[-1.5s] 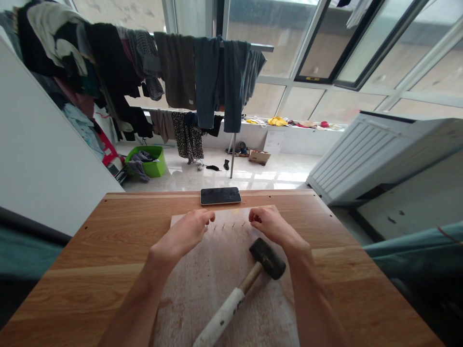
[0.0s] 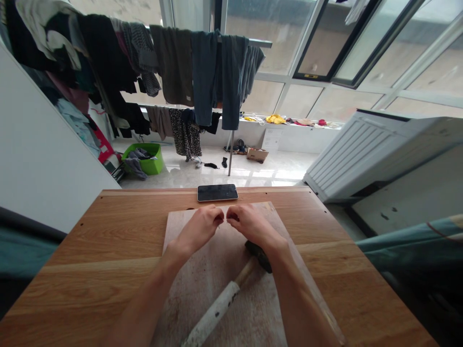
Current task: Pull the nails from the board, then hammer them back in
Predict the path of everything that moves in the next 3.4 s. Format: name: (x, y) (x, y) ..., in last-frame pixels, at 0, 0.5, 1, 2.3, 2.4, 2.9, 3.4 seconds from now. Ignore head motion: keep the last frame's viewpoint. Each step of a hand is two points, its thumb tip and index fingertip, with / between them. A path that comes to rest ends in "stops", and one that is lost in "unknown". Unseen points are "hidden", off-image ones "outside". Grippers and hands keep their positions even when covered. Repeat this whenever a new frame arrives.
wooden board: (227, 276) (227, 276) (227, 276) (235, 273) (225, 280) (130, 286) (143, 284)
left hand: (219, 219)/(224, 225) (215, 241)/(215, 243) (216, 238)/(216, 239) unknown
right hand: (231, 219)/(227, 225) (225, 231)/(219, 235) (219, 243)/(212, 247) (290, 269)/(288, 252) (283, 275)/(285, 255) (196, 310)/(192, 279) (202, 303)/(201, 275)

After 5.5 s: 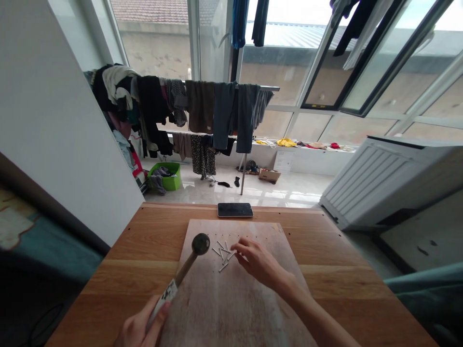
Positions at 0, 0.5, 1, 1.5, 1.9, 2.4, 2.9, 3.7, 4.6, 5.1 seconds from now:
silver nail: hidden hidden hidden hidden hidden hidden hidden (236, 246) (268, 238) (268, 230)
right hand: (237, 253)/(230, 253) (232, 244)/(228, 249) (230, 244)/(232, 247) (233, 247)/(234, 251) (232, 245)/(232, 248) (233, 245)/(231, 250) (238, 246)/(234, 253) (249, 250)/(239, 255) (273, 238)/(267, 238) (269, 230)/(264, 231)

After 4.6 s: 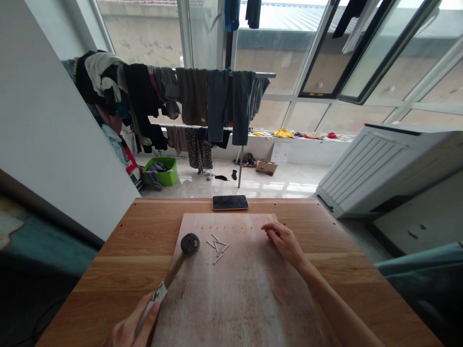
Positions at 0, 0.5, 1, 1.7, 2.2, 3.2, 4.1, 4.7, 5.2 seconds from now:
black mallet with white grip: hidden hidden (173, 271) (176, 251) (187, 244) (174, 257) (195, 245) (186, 246) (176, 262)
silver nail: (263, 229) (262, 221) (209, 216) (202, 227) stops
right hand: (267, 229)/(261, 229) (264, 221)/(259, 222) (213, 226)/(207, 217) (203, 229)/(198, 219) (206, 232)/(200, 215) (213, 225)/(209, 225) (215, 231)/(209, 217) (216, 235)/(211, 224) (218, 231)/(211, 219)

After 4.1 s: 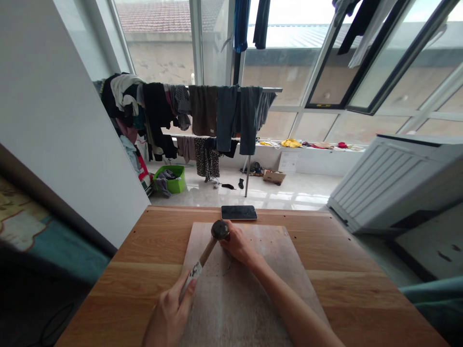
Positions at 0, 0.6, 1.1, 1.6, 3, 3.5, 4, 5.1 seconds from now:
black mallet with white grip: (205, 254) (196, 255) (186, 271) (185, 271) (212, 259) (206, 267) (200, 275) (201, 264)
silver nail: hidden hidden (225, 227) (226, 237) hidden (227, 239) stops
left hand: (192, 280)/(196, 272) (182, 285)/(186, 276) (166, 302)/(172, 294) (167, 302)/(173, 294) (199, 284)/(201, 276) unknown
right hand: (225, 241)/(219, 227) (226, 246)/(221, 234) (228, 241)/(221, 228) (229, 236)/(225, 235) (235, 248)/(231, 237) (237, 241)/(232, 240) (237, 239)/(233, 233) (233, 260)/(226, 256)

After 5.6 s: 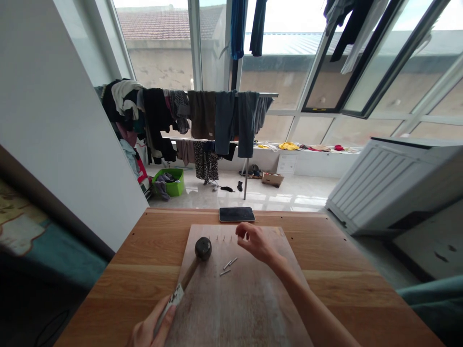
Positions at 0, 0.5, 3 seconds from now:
silver nail: (227, 264) (227, 264) (249, 237)
right hand: (240, 241)/(236, 239) (242, 241)/(239, 236) (250, 241)/(247, 234)

